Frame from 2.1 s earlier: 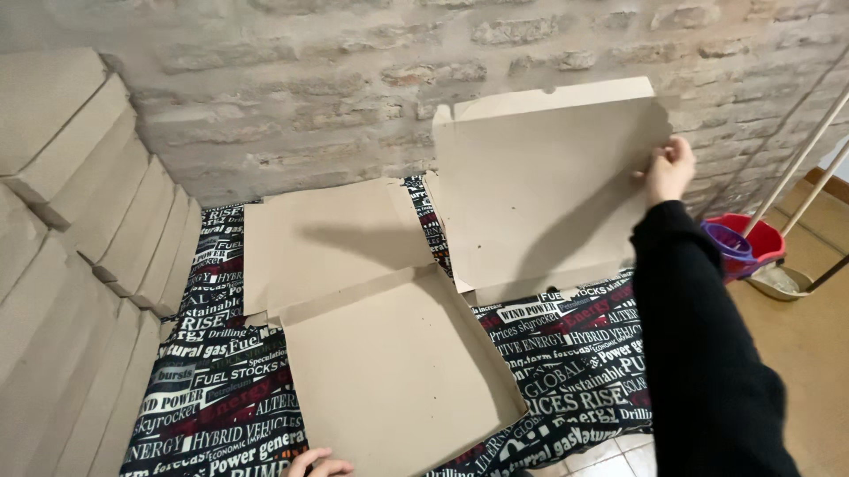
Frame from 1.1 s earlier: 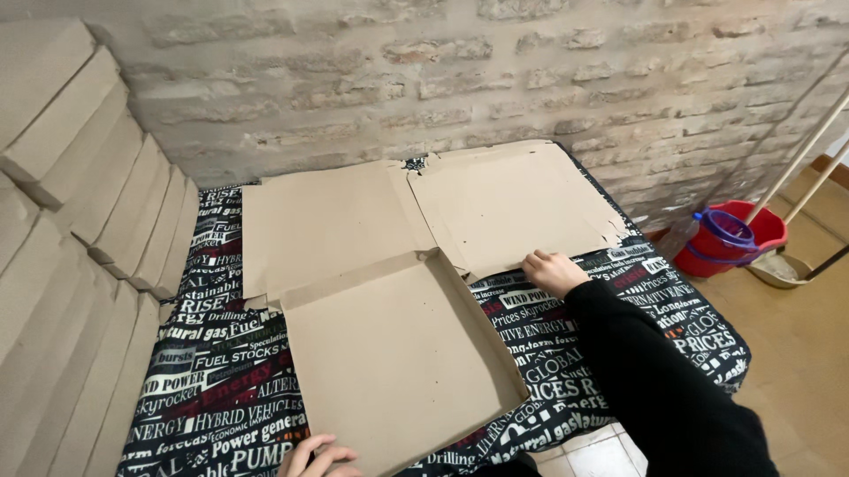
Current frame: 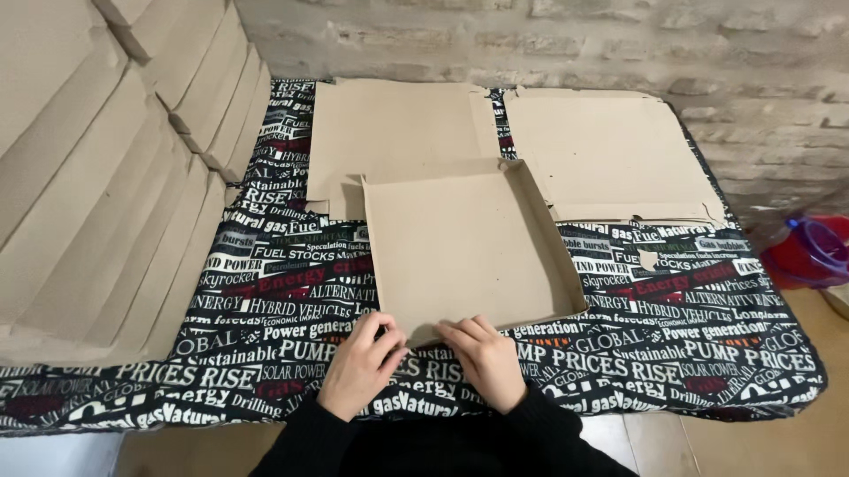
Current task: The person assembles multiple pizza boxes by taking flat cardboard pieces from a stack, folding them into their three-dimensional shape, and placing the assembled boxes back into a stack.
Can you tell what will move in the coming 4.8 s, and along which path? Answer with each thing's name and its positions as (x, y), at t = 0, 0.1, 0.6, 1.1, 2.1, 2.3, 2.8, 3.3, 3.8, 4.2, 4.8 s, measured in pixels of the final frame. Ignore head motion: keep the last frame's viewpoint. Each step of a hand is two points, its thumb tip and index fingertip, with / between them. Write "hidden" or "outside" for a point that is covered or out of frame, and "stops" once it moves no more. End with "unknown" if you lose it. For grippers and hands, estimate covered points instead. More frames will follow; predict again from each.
cardboard pizza box base: (464, 249) (463, 247) (474, 273) (447, 289) (508, 325) (508, 301) (435, 242) (461, 249) (466, 260) (461, 301) (476, 269)
left hand: (408, 350)/(397, 341) (409, 347)/(400, 340) (402, 371)/(394, 356) (303, 337)/(324, 324) (361, 351)/(392, 333) (346, 344)/(361, 330) (386, 357)/(381, 337) (397, 353)/(393, 341) (388, 365)/(385, 355) (338, 342)/(345, 323) (408, 371)/(410, 361)
right hand: (452, 339)/(437, 323) (450, 334)/(437, 320) (502, 352)/(497, 362) (552, 330)/(569, 324) (590, 434)/(555, 428) (672, 369)/(626, 390) (543, 359)/(540, 335) (433, 339)/(441, 327) (469, 343)/(455, 350) (533, 365)/(547, 372) (462, 390)/(452, 352)

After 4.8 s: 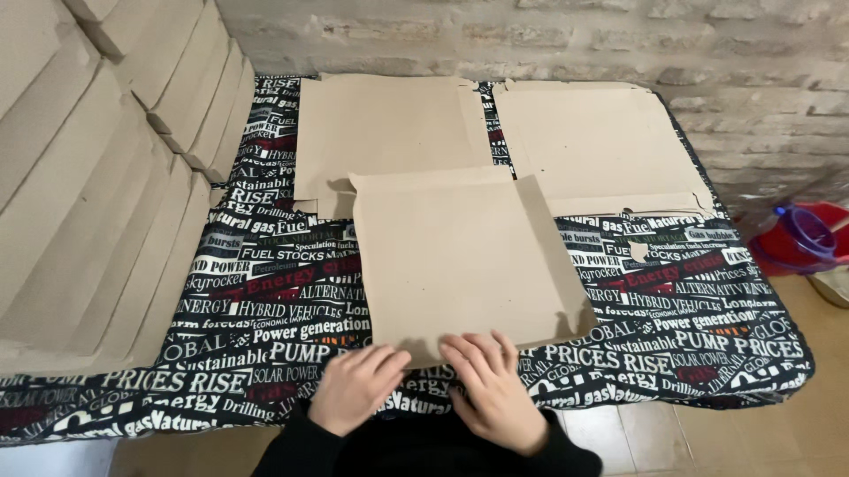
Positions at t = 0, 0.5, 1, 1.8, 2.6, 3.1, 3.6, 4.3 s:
cardboard pizza box base: (464, 265) (459, 261) (505, 325) (436, 145) (390, 169) stops
cardboard pizza box lid: hidden hidden hidden outside outside outside outside (387, 90)
left hand: (400, 369)/(402, 358) (406, 369)/(398, 365) (373, 358)/(390, 335) (325, 177)/(325, 187) (198, 83)/(140, 10) outside outside (313, 237)/(306, 246)
right hand: (455, 386)/(444, 349) (429, 369)/(426, 325) (530, 418)/(513, 400) (539, 281)/(572, 272) (525, 284)/(551, 254) unknown

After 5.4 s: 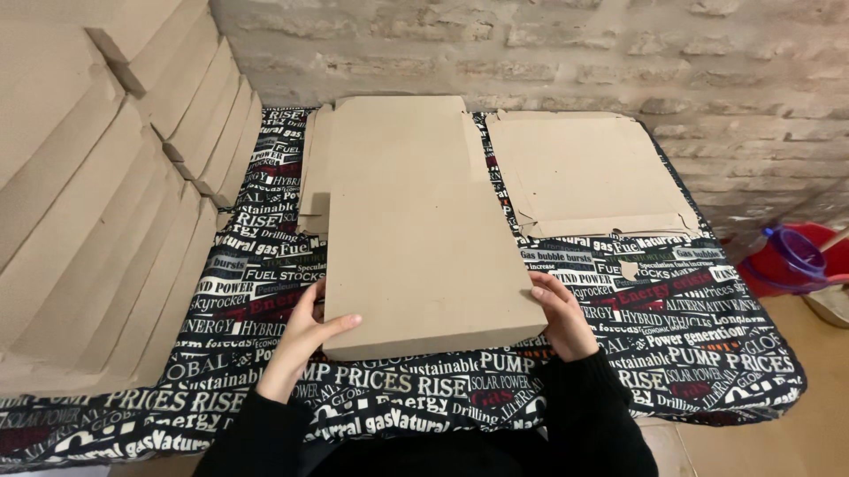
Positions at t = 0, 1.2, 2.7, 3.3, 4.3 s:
cardboard pizza box lid: (424, 258) (495, 260) (467, 280) (468, 275) (470, 274)
left hand: (367, 321)/(330, 275) (366, 282)/(353, 251) (400, 394)/(395, 382) (338, 307)/(339, 300) (421, 381)/(407, 379)
right hand: (535, 291)/(530, 277) (587, 304)/(700, 281) (475, 358)/(465, 366) (582, 338)/(588, 330) (466, 355)/(456, 354)

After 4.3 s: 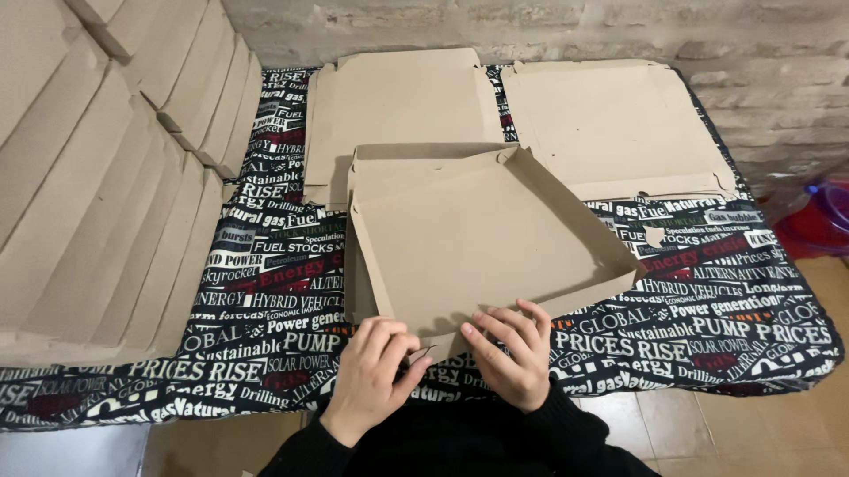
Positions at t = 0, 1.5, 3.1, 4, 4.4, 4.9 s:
cardboard pizza box lid: (478, 245) (487, 271) (527, 261) (516, 259) (548, 294) (398, 112)
left hand: (428, 356)/(414, 353) (435, 382)/(431, 386) (419, 352)/(419, 342) (431, 355)/(433, 352) (403, 335)/(436, 314) (341, 210)/(337, 252)
right hand: (474, 329)/(463, 329) (483, 360)/(480, 359) (523, 364)/(532, 358) (496, 342)/(486, 328) (559, 367)/(550, 365) (571, 322)/(693, 312)

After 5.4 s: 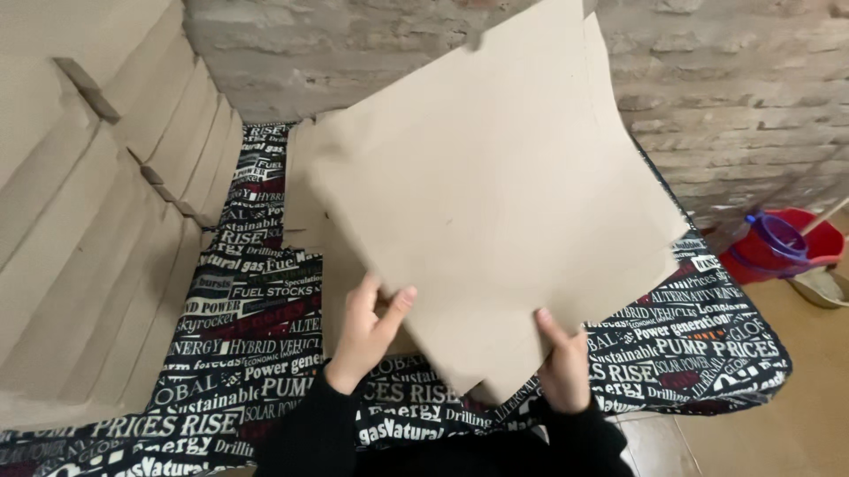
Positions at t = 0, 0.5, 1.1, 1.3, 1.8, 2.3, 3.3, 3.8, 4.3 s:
cardboard pizza box lid: (497, 205) (599, 157) (578, 174) stops
cardboard pizza box base: (352, 278) (352, 278) (416, 269) (427, 277) (414, 289) (423, 276) (423, 304) (447, 289) (445, 297)
left hand: (407, 290)/(388, 287) (379, 386)/(385, 347) (358, 368)/(363, 352) (382, 386)/(388, 373) (310, 382)/(321, 353) (385, 384)/(375, 370) (390, 392)/(395, 377) (335, 372)/(341, 360) (426, 415)/(418, 419)
right hand: (542, 315)/(546, 312) (594, 211)/(611, 207) (526, 296)/(533, 267) (442, 371)/(430, 346) (520, 326)/(522, 336) (475, 359)/(474, 336) (479, 364)/(486, 380) (549, 308)/(559, 315) (471, 395)/(457, 382)

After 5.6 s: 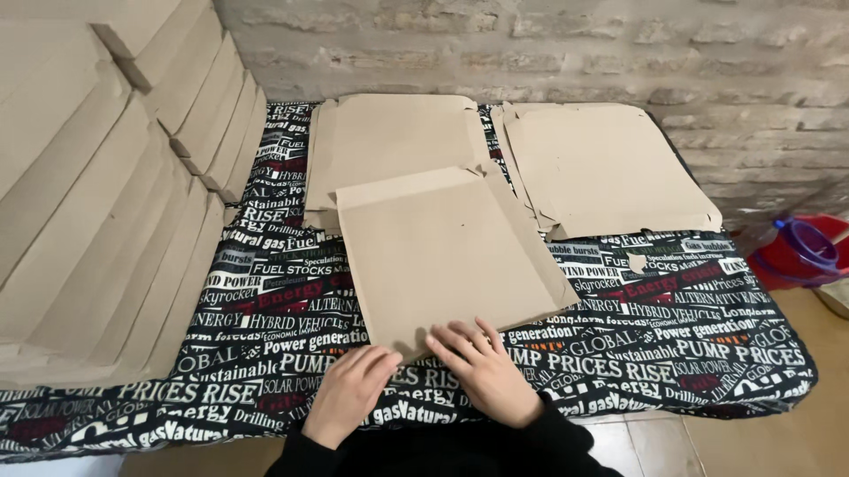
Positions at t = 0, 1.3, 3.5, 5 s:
cardboard pizza box base: (444, 261) (429, 232) (408, 170) (408, 170)
closed cardboard pizza box: (42, 103) (42, 103) outside (454, 221)
left hand: (392, 375)/(399, 358) (326, 270)/(319, 258) outside (360, 229)/(352, 215)
right hand: (468, 372)/(427, 343) (678, 313)/(740, 334) (535, 277)/(555, 244) (535, 235)/(539, 229)

